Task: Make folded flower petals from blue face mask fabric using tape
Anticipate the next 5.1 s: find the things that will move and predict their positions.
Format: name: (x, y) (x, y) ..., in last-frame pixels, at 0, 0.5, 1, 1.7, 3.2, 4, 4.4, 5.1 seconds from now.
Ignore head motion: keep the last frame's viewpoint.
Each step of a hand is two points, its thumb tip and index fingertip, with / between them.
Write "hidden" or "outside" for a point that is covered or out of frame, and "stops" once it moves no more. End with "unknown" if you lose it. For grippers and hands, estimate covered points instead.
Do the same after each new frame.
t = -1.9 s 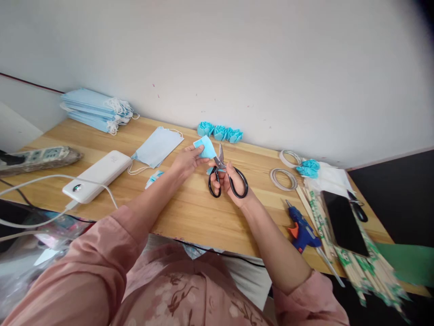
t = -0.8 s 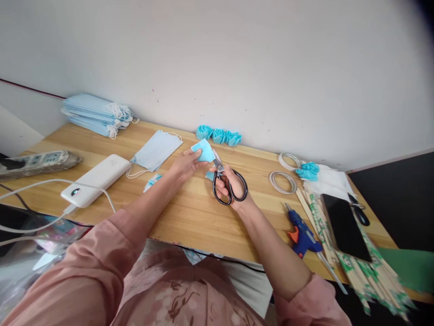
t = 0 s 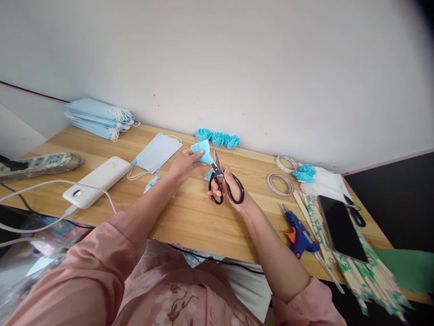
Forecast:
left hand: (207, 150)/(206, 151) (209, 152)/(208, 154) (212, 156)/(211, 158) (213, 155)/(212, 157) (210, 151)/(208, 155) (205, 147)/(205, 151) stops
right hand: (227, 167)/(211, 172) (227, 166)/(210, 165) (228, 167)/(216, 161) (227, 167)/(218, 159) (234, 165)/(214, 159) (234, 164)/(212, 162) (231, 166)/(210, 163) (226, 168)/(208, 163)

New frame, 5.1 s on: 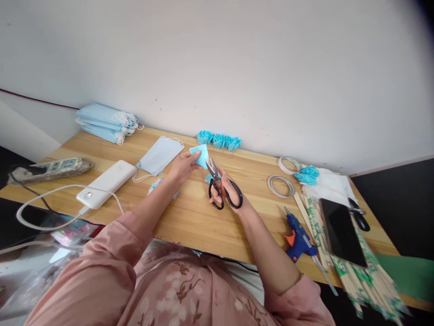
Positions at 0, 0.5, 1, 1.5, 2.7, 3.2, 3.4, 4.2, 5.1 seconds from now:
black-handled scissors: (220, 183) (222, 183) (222, 183) (220, 185) (221, 185) (222, 183) (223, 182) (225, 181) (232, 178)
folded blue mask fabric piece: (200, 155) (199, 155) (200, 156) (200, 156) (200, 157) (207, 164) stops
left hand: (203, 151)/(202, 156) (202, 150)/(201, 155) (204, 151)/(202, 158) (203, 152)/(203, 157) (203, 151)/(202, 157) (212, 161)/(212, 166) (213, 160)/(212, 166) (214, 160)/(212, 165) (212, 159)/(209, 164)
right hand: (223, 173)/(207, 167) (228, 173)/(211, 164) (225, 173)/(210, 165) (223, 174)/(208, 165) (223, 174)/(207, 166) (225, 173)/(210, 166) (228, 171)/(214, 162) (229, 172)/(219, 161) (238, 167)/(223, 166)

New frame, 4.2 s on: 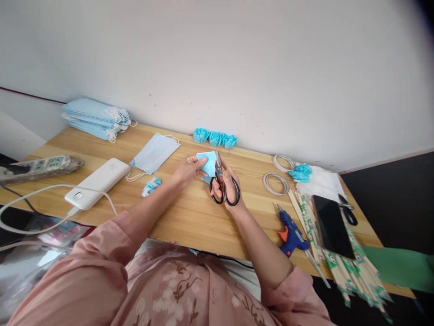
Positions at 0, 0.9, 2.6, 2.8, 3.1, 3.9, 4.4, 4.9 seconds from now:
folded blue mask fabric piece: (207, 163) (205, 162) (202, 149) (212, 173) (217, 176) (212, 176) stops
thin white tape roll: (276, 183) (276, 183) (275, 185) (276, 187) (292, 178) (266, 205) (268, 173) (264, 183)
white tape roll: (275, 186) (275, 186) (272, 186) (274, 188) (288, 179) (262, 205) (265, 174) (261, 184)
left hand: (210, 159)/(209, 163) (209, 157)/(206, 162) (202, 155)/(208, 151) (208, 167)/(216, 165) (210, 177)/(217, 177) (200, 175)/(205, 175) (199, 178)/(204, 179) (203, 173)/(208, 168)
right hand: (226, 170)/(216, 159) (235, 165)/(219, 164) (274, 191)/(274, 190) (275, 192)/(273, 189) (292, 186)/(290, 183) (264, 209)/(264, 210) (264, 179)/(264, 177) (264, 185)/(265, 186)

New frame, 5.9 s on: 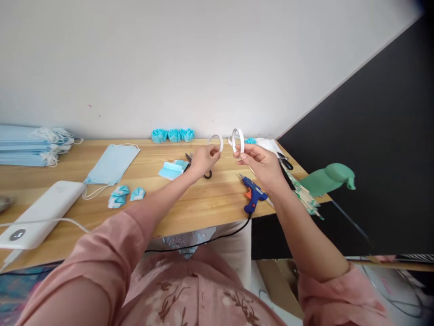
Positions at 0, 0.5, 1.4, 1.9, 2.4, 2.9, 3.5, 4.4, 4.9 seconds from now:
thin white tape roll: (238, 142) (226, 164) (173, 154) (160, 147) (187, 159) (187, 164) (189, 157) (187, 159) (186, 162)
white tape roll: (216, 145) hidden hidden (219, 157) stops
left hand: (218, 155)/(219, 157) (223, 157)/(224, 160) (161, 150)/(162, 154) (162, 145)/(169, 148) (181, 159)/(184, 167) (183, 166)/(184, 173) (179, 156)/(178, 159) (181, 160)/(182, 161) (185, 162)/(179, 165)
right hand: (240, 154)/(236, 149) (230, 157)/(228, 156) (184, 143)/(185, 155) (175, 156)/(171, 158) (190, 146)/(192, 160) (187, 150)/(197, 163) (195, 147)/(199, 159) (189, 151)/(196, 162) (186, 153)/(193, 164)

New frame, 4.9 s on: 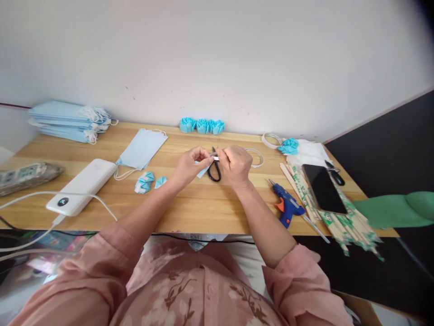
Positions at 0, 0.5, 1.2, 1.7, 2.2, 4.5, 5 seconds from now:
left hand: (216, 158)/(208, 161) (211, 159)/(207, 162) (211, 153)/(204, 157) (198, 141)/(201, 146) (193, 136)/(200, 130) (192, 143)/(193, 143) (193, 145)/(195, 144)
right hand: (218, 148)/(223, 162) (216, 149)/(222, 161) (227, 143)/(224, 154) (222, 144)/(217, 155) (223, 144)/(217, 153) unknown

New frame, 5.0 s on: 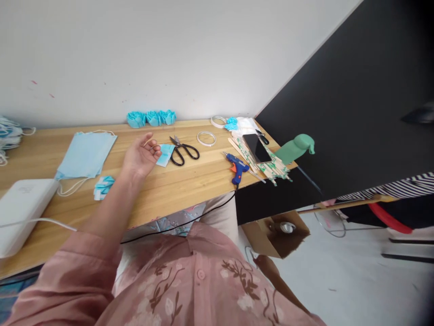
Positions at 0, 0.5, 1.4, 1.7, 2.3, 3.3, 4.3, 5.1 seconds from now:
white tape roll: (206, 139) (206, 139) (195, 131) (170, 131) (162, 125) (170, 123) (173, 134) (176, 129)
left hand: (148, 137)/(150, 136) (152, 139)/(153, 137) (154, 136)/(157, 136) (167, 140)/(169, 135) (161, 137)/(161, 132) (163, 138)/(160, 143) (168, 144)/(165, 148) (162, 136)/(166, 143)

